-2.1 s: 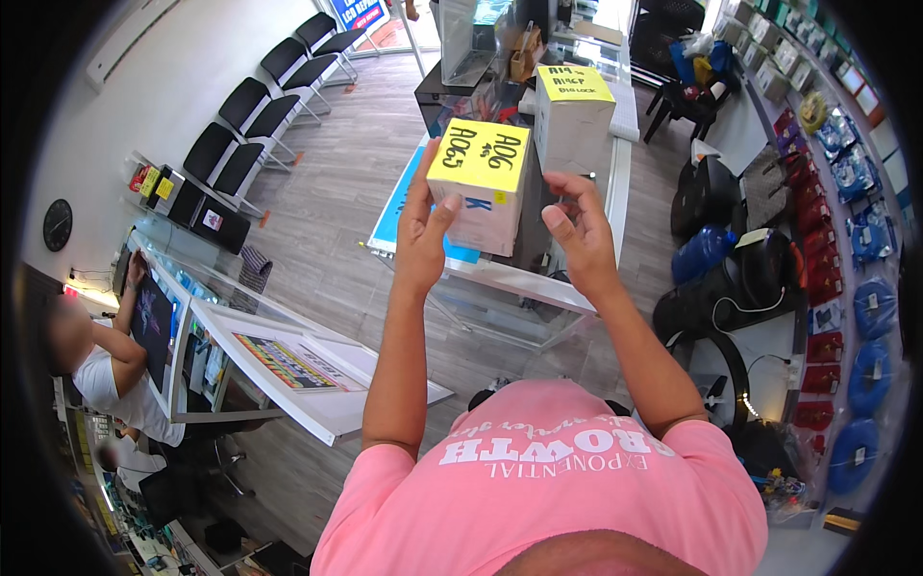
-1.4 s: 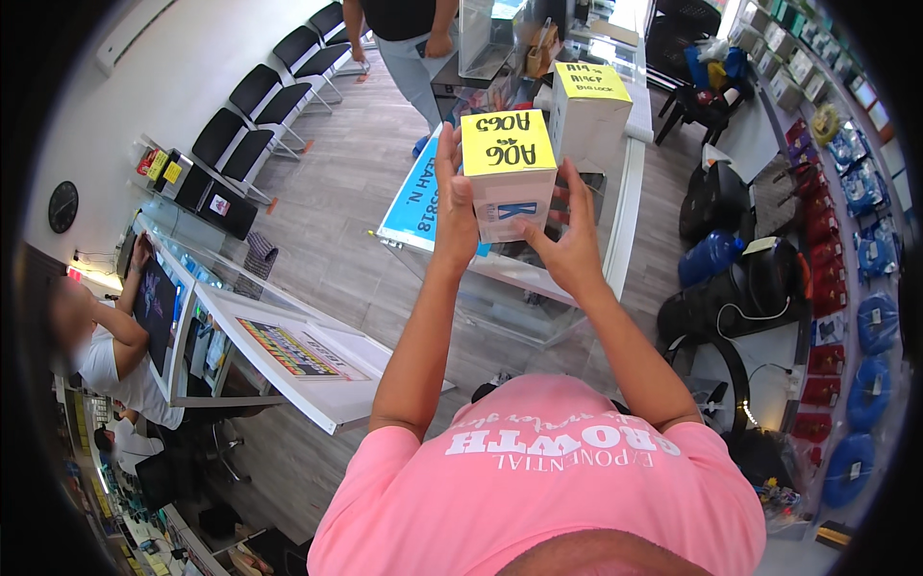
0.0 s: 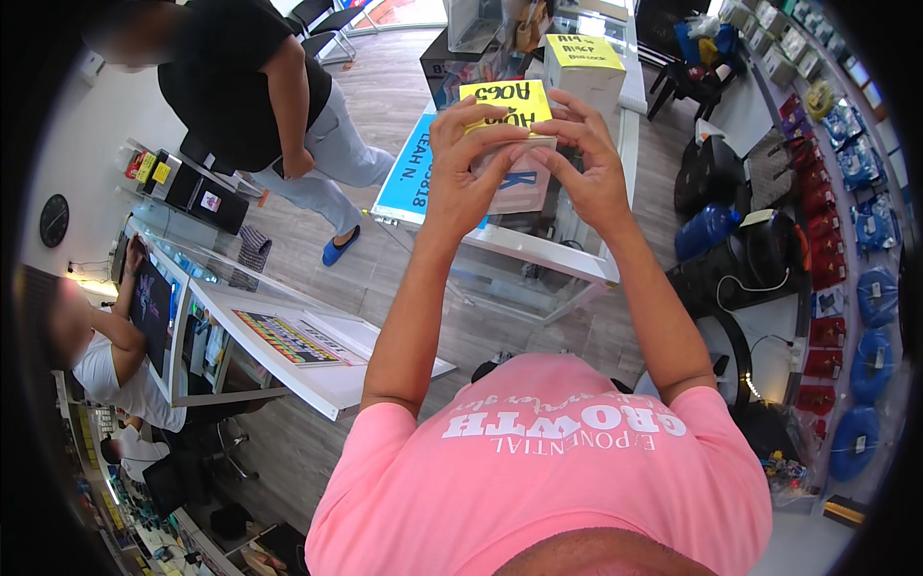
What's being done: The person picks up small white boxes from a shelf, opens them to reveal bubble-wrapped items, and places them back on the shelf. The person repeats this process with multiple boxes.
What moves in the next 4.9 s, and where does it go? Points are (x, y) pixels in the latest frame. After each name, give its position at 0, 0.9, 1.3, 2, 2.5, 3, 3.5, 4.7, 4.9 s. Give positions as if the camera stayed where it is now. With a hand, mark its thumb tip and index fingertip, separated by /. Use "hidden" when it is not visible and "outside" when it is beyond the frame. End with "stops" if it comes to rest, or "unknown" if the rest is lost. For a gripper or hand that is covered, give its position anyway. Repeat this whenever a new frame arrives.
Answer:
strip of clear tape: hidden hidden hidden outside outside (610, 568) (649, 304) (501, 135) (503, 135)
left hand: (519, 157)/(516, 125) (642, 383)/(651, 376) (580, 545)/(581, 537) outside outside (621, 573)/(626, 569) (618, 291)/(603, 277) (460, 123)/(450, 135) (460, 123)/(459, 137)
right hand: (535, 156)/(535, 122) (633, 394)/(626, 393) outside outside outside (597, 568)/(598, 562) (669, 345)/(688, 270) (541, 126)/(531, 103) (545, 127)/(537, 105)

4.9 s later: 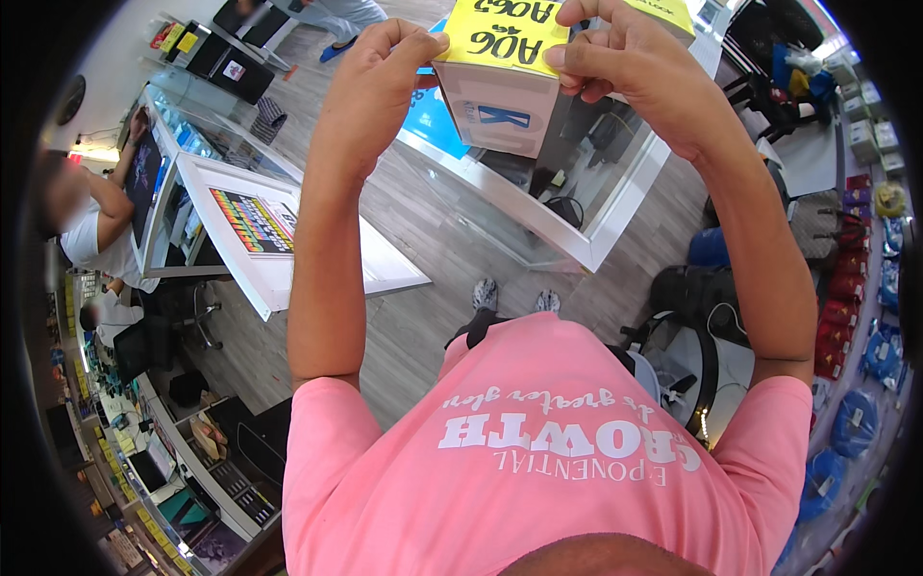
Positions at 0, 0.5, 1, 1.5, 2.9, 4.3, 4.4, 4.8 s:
left hand: (440, 29)/(444, 46) (442, 36)/(445, 51) (444, 38)/(444, 52) (446, 30)/(452, 46) (442, 48)/(433, 66) (466, 86)/(426, 21) (513, 114)/(403, 32) (549, 143)/(426, 41)
right hand: (556, 59)/(559, 31) (552, 60)/(560, 34) (555, 60)/(561, 36) (556, 53)/(561, 33) (553, 63)/(560, 40) (592, 38)/outside (582, 41)/outside (558, 81)/(554, 17)

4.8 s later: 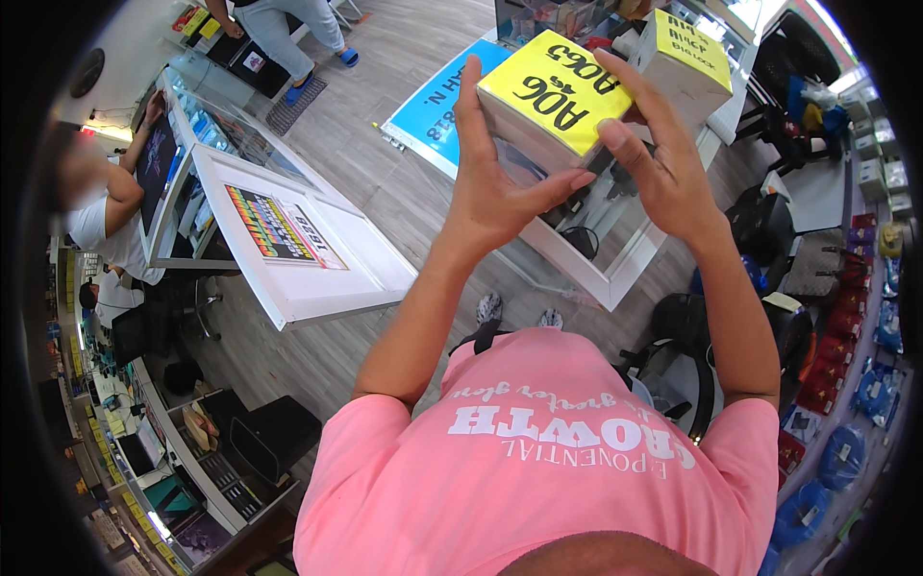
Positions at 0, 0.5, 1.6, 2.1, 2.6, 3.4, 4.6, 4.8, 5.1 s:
white box with yellow A06 label: (554, 105) (560, 120) (592, 137) (603, 134) (602, 132) (586, 136) stops
left hand: (585, 187)/(472, 66) (466, 68)/(475, 80) (526, 75)/(517, 58) (573, 195)/(534, 89) (575, 176)/(529, 77) (480, 47)/(539, 91) (560, 77)/(571, 90) stops
right hand: (606, 132)/(605, 62) (588, 153)/(617, 67) (576, 174)/(611, 56) (591, 175)/(624, 58) (606, 171)/(639, 60) (596, 156)/(611, 78) (600, 61)/(588, 47) (596, 74)/(577, 61) (619, 159)/(587, 125)

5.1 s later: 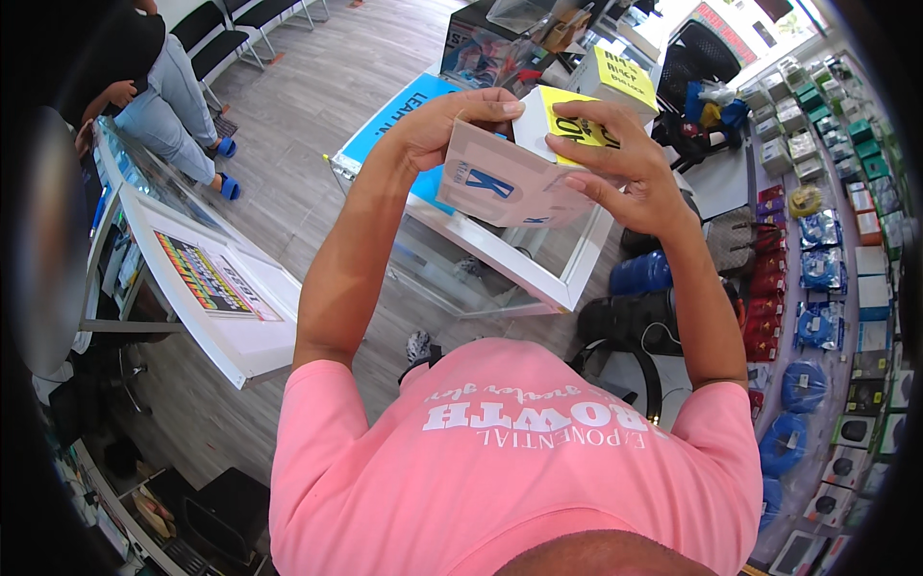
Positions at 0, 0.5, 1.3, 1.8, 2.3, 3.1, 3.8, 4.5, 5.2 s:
white box with yellow A06 label: (545, 161) (545, 163) (551, 160) (561, 160) (561, 160) (553, 155) (556, 162) (585, 175) (556, 198)
bubble-wrapped items: hidden hidden hidden hidden hidden hidden (472, 183) (482, 180) (572, 157)
left hand: (516, 107)/(520, 119) (514, 111)/(520, 118) (503, 168)/(514, 141) (543, 160)/(539, 145) (533, 170)/(535, 146) (407, 103)/(426, 113) (444, 217)/(431, 142) (461, 175)/(460, 140) (571, 191)/(567, 128)
right hand: (577, 174)/(552, 147) (565, 183)/(549, 161) (568, 178)/(559, 164) (586, 190)/(587, 174) (583, 193)/(585, 175) (577, 192)/(582, 164) (582, 213)/(590, 114) (587, 230)/(619, 132) (556, 244)/(619, 166)

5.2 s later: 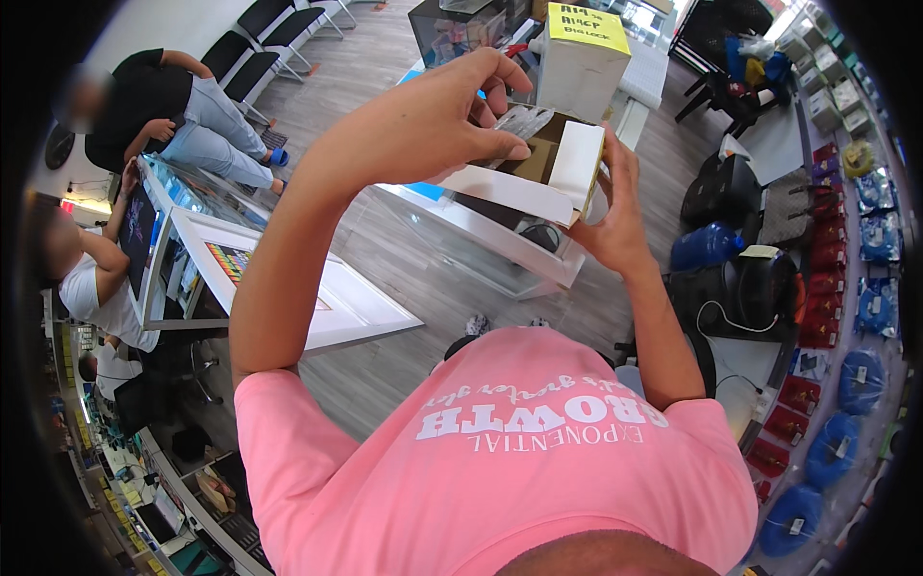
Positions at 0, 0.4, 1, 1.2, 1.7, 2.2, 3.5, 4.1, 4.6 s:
white box with yellow A06 label: (541, 170) (533, 192) (534, 187) (534, 187) (527, 185) (508, 186) (522, 178) (532, 175) (501, 164)
bubble-wrapped items: (522, 124) (545, 154) (547, 126) (540, 135) (553, 140) (540, 143) (552, 155) (555, 135) (532, 162)
left hand: (522, 159)/(517, 96) (530, 210)/(552, 128) (524, 159)/(536, 118) (511, 158)/(529, 122) (508, 145)/(535, 111) (504, 147)/(531, 116) (510, 159)/(536, 122) (506, 147)/(544, 110) (494, 167)/(515, 142)
right hand: (553, 218)/(607, 125) (563, 216)/(611, 144) (591, 214)/(604, 106) (562, 195)/(586, 105) (613, 151)/(601, 120) (618, 160)/(604, 134) (610, 164)/(600, 168) (616, 150)/(606, 151) (610, 148)/(608, 148)

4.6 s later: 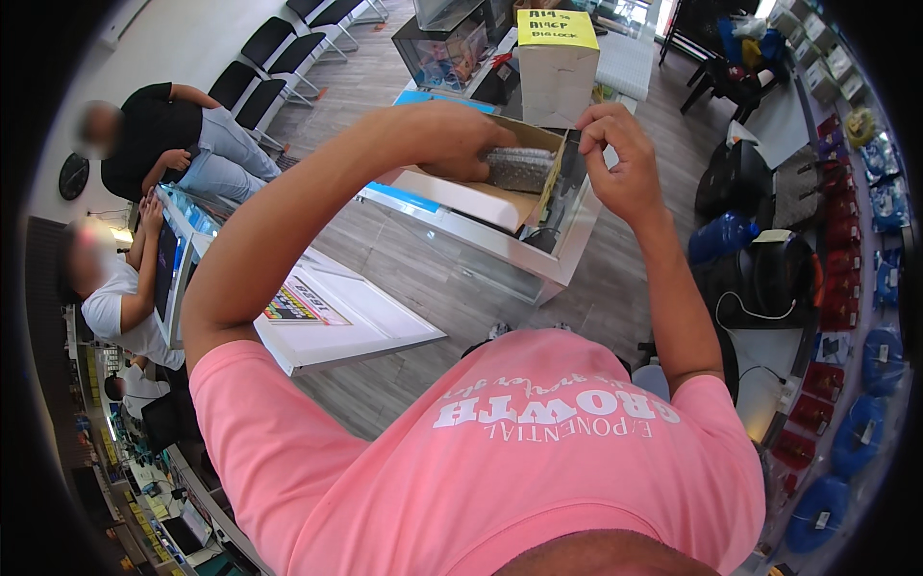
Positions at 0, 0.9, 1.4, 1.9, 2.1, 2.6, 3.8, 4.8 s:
white box with yellow A06 label: (490, 173) (477, 159) (437, 174) (444, 181) (444, 179) (445, 174) (463, 483) outside
bubble-wrapped items: (519, 168) (467, 173) (438, 177) hidden hidden hidden hidden hidden
left hand: (482, 177)/(503, 151) (494, 206)/(433, 165) (376, 143)/(388, 133) (390, 220)/(377, 173) (394, 212)/(376, 168) (423, 222)/(363, 164) (321, 540)/(335, 516) outside
right hand: (592, 145)/(588, 145) (500, 192)/(524, 166) (509, 160)/(510, 118) (493, 186)/(500, 133) (492, 175)/(503, 110) (497, 184)/(486, 123) (546, 445)/(490, 416) outside

